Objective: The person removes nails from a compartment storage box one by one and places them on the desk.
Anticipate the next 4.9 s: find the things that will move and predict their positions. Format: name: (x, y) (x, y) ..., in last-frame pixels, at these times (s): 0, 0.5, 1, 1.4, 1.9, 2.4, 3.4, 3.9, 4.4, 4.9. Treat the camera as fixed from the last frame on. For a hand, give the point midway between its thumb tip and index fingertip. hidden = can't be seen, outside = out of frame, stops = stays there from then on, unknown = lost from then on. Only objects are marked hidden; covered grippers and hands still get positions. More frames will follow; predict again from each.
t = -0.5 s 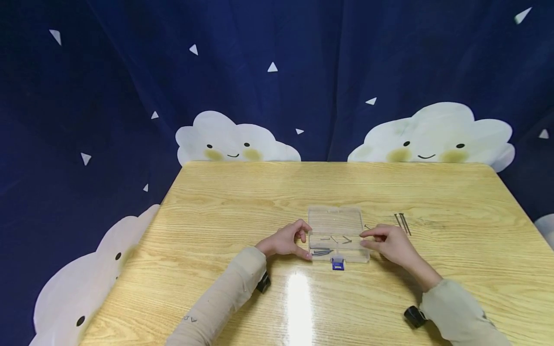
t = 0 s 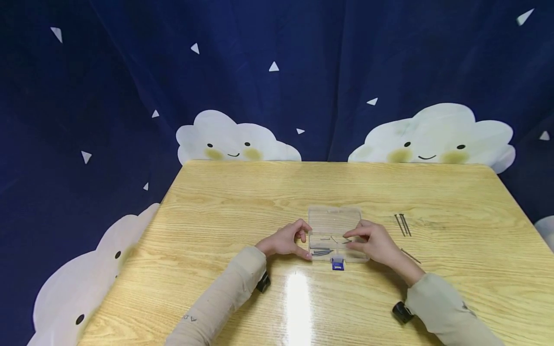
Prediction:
right hand: (347, 242) (336, 245) (325, 248) (320, 251) (317, 251) (317, 252) (320, 252) (320, 249) (322, 243) (325, 237)

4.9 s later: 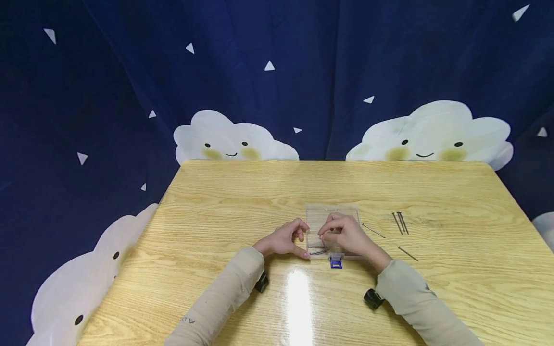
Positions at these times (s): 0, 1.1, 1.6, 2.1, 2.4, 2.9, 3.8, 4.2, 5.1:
thin metal nail: (324, 244) (339, 246) (352, 246) (364, 248) (373, 250) (386, 252) (401, 260) stops
right hand: (322, 236) (340, 235) (352, 236) (364, 237) (372, 237) (385, 240) (395, 247) (393, 242) (362, 239)

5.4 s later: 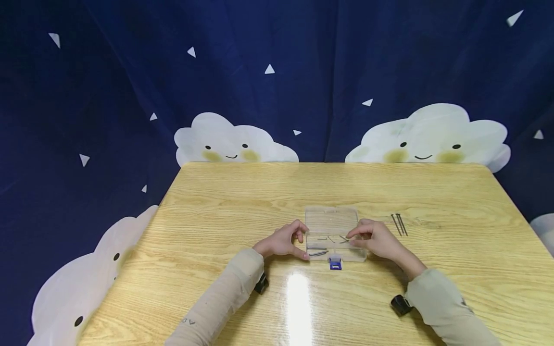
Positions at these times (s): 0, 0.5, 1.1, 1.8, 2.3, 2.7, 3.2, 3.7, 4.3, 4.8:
right hand: (350, 240) (340, 241) (327, 243) (317, 250) (316, 253) stops

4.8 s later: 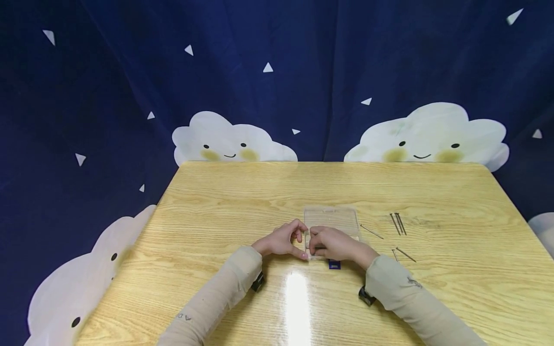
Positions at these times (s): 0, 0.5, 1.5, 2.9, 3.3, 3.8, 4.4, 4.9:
right hand: (315, 256) (314, 254) (311, 256) (317, 251) (317, 245) (320, 241) (318, 251) (317, 255)

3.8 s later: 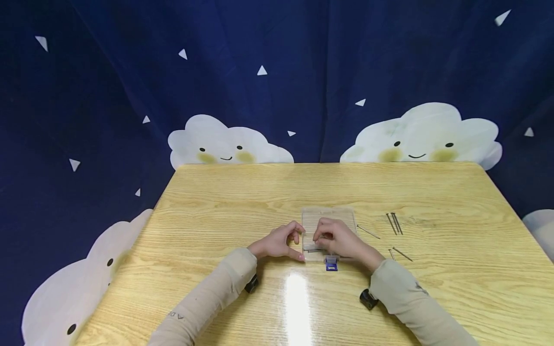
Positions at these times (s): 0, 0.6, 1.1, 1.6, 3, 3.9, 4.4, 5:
thin metal nail: hidden hidden hidden hidden (329, 245) (349, 242) (364, 242) (383, 249)
right hand: (317, 242) (315, 252) (314, 256) (314, 254) (324, 239) (349, 231) (364, 232) (382, 236)

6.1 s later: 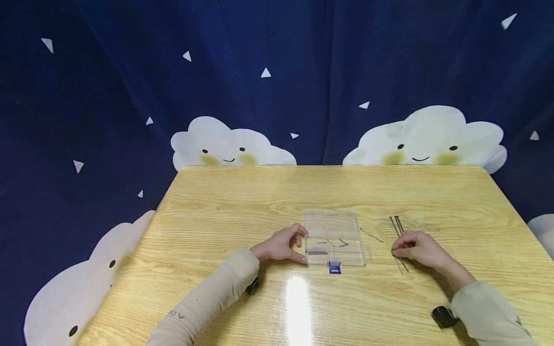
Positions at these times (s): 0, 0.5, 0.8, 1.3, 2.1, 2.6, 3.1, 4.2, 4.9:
right hand: (394, 250) (390, 237) (377, 238) (354, 242) (336, 249) (324, 252) (324, 253) (309, 256) (307, 258)

